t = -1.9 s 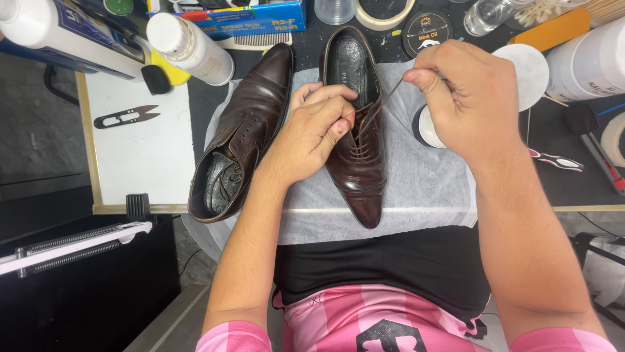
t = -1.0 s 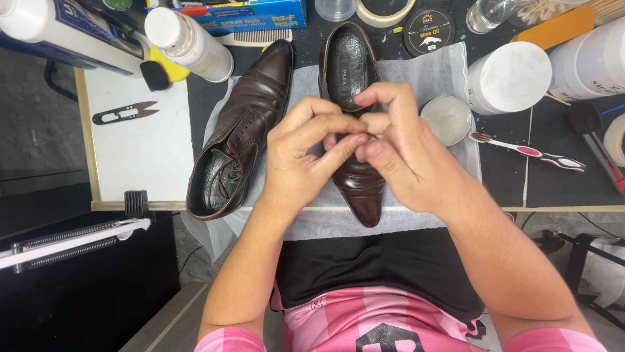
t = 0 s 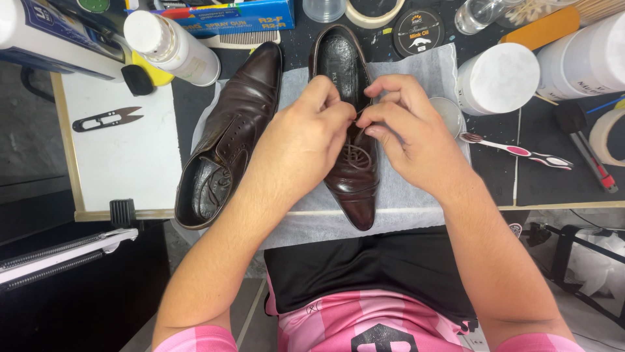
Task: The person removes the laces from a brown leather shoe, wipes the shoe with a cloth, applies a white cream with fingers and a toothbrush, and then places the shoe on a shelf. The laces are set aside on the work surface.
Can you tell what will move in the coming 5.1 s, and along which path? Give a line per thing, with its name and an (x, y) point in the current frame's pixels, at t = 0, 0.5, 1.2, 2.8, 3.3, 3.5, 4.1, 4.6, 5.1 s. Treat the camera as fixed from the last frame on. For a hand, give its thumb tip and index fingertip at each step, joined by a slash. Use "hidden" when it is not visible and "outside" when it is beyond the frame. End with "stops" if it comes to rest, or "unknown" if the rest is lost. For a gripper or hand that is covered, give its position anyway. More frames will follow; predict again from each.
brown shoelace: (354, 147) (358, 115) (353, 144) (371, 138) (403, 142) (408, 150) (419, 170) (427, 155) (421, 164)
left hand: (344, 127)/(349, 115) (353, 143)/(353, 134) (340, 143)/(348, 133) (338, 128)/(339, 115) (336, 117)/(333, 114) (333, 118)/(329, 119) (338, 148)/(351, 120) (375, 169)/(351, 124) (365, 180)/(343, 123)
right hand: (370, 131)/(364, 123) (375, 125)/(372, 120) (361, 152)/(367, 140) (423, 131)/(425, 131) (545, 125)/(556, 123) unknown

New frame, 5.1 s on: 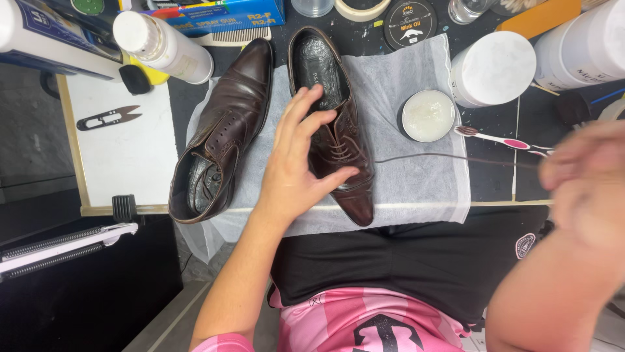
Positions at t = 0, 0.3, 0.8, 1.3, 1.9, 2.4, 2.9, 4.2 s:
brown shoelace: (410, 155) (368, 142) (351, 143) (346, 158) (341, 154) (336, 155) (333, 154) (346, 111)
left hand: (355, 172)/(330, 115) (338, 159)/(312, 122) (333, 156)/(316, 127) (336, 194)/(337, 179) (337, 204)/(337, 194) (312, 161)/(316, 145) (323, 140)/(304, 136) (319, 136)/(315, 126)
right hand: (555, 150)/(579, 140) (389, 158)/(399, 136) (364, 149)/(368, 143) (349, 195)/(361, 187) (346, 200)/(355, 187) (346, 149)/(340, 131) (337, 137)/(327, 119) outside/(455, 5)

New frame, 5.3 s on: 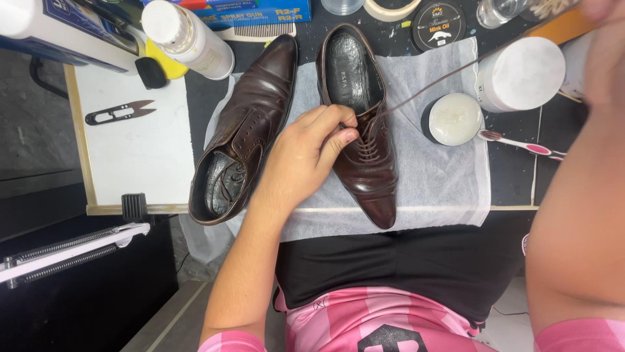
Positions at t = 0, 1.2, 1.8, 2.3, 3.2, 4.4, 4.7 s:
brown shoelace: (405, 102) (362, 136) (368, 134) (368, 136) (373, 137) (418, 134) (380, 148)
left hand: (356, 131)/(351, 122) (353, 135)/(351, 127) (359, 133)/(363, 128) (362, 133)/(364, 130) (339, 148)/(351, 86) (346, 160)/(344, 116) (370, 196)/(373, 168)
right hand: outside (379, 128)/(370, 121) (379, 131)/(375, 119) (379, 131)/(380, 114) (438, 134)/(437, 131) outside (408, 195)/(411, 166)

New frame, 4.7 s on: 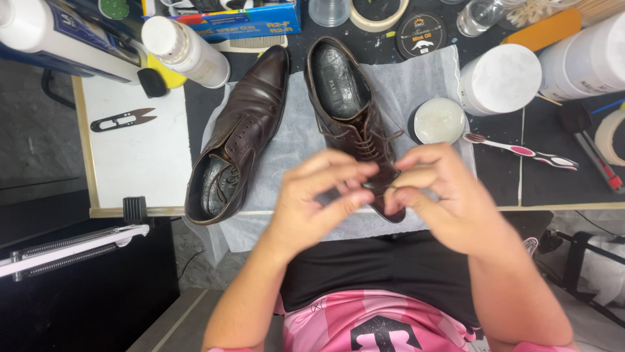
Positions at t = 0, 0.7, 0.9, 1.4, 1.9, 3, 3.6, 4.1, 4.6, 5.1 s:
brown shoelace: (376, 149) (366, 147) (363, 147) (356, 141) (358, 140) (359, 144) (359, 144) (358, 145) (366, 133) (401, 119)
left hand: (366, 193)/(369, 166) (352, 186)/(359, 172) (349, 174)/(357, 168) (350, 146)/(346, 136) (353, 147)/(349, 144) (351, 142)/(348, 125) (353, 138)/(348, 121) (355, 138)/(347, 124) (351, 135)/(348, 125) (351, 135)/(352, 127)
right hand: (403, 193)/(406, 166) (370, 191)/(366, 166) (364, 188)/(367, 156) (365, 140)/(363, 125) (367, 140)/(364, 126) (363, 137)/(358, 126) (366, 132)/(371, 122) (367, 140)/(365, 127) (376, 110)/(377, 105) (565, 28)/(546, 50)

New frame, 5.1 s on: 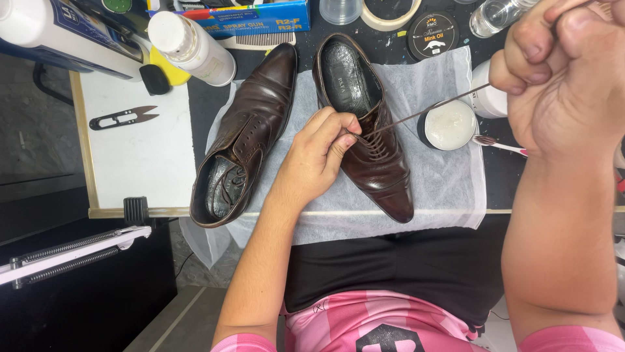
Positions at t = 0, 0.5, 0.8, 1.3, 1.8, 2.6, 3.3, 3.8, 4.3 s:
brown shoelace: (405, 119) (408, 116) (387, 125) (328, 105) (375, 137) (374, 135) (408, 123) (415, 124) (386, 141)
left hand: (354, 136)/(355, 127) (356, 133)/(357, 124) (374, 139)/(370, 98) (238, 50)/(234, 51) (369, 123)/(365, 117) (373, 123)/(371, 115) (354, 111)/(350, 110) (403, 103)/(368, 103) (398, 137)/(371, 108)
right hand: (578, 28)/(559, 50) (606, 31)/(564, 45) (426, 106)/(426, 93) (391, 122)/(377, 106) (385, 123)/(380, 115) (380, 126)/(387, 117) (602, 81)/(583, 97) (527, 117)/(532, 109) (422, 161)/(419, 153)

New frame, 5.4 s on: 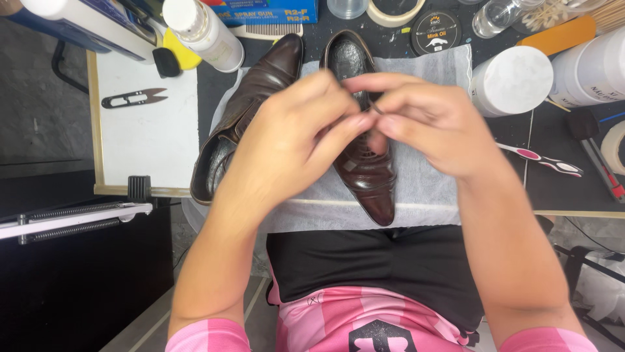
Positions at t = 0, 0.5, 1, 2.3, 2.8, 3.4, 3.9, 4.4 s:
brown leather shoe: (358, 131) (358, 131) (358, 131) (359, 123) (386, 126) (367, 150) (344, 148) (329, 148)
brown shoelace: (371, 122) (357, 123) (361, 120) (369, 135) (409, 133) (326, 171) (327, 168) (319, 174)
left hand: (361, 122)/(347, 117) (339, 84)/(344, 74) (344, 107)/(335, 92) (394, 110)/(363, 115) (420, 111)/(375, 119) (294, 213)/(326, 168) (294, 253)/(325, 169) (327, 273)/(312, 182)
right hand: (394, 120)/(385, 116) (351, 98)/(358, 88) (376, 70)/(381, 60) (361, 213)/(353, 175) (415, 203)/(455, 155) (378, 183)/(461, 100) (362, 193)/(362, 126) (345, 195)/(351, 123)

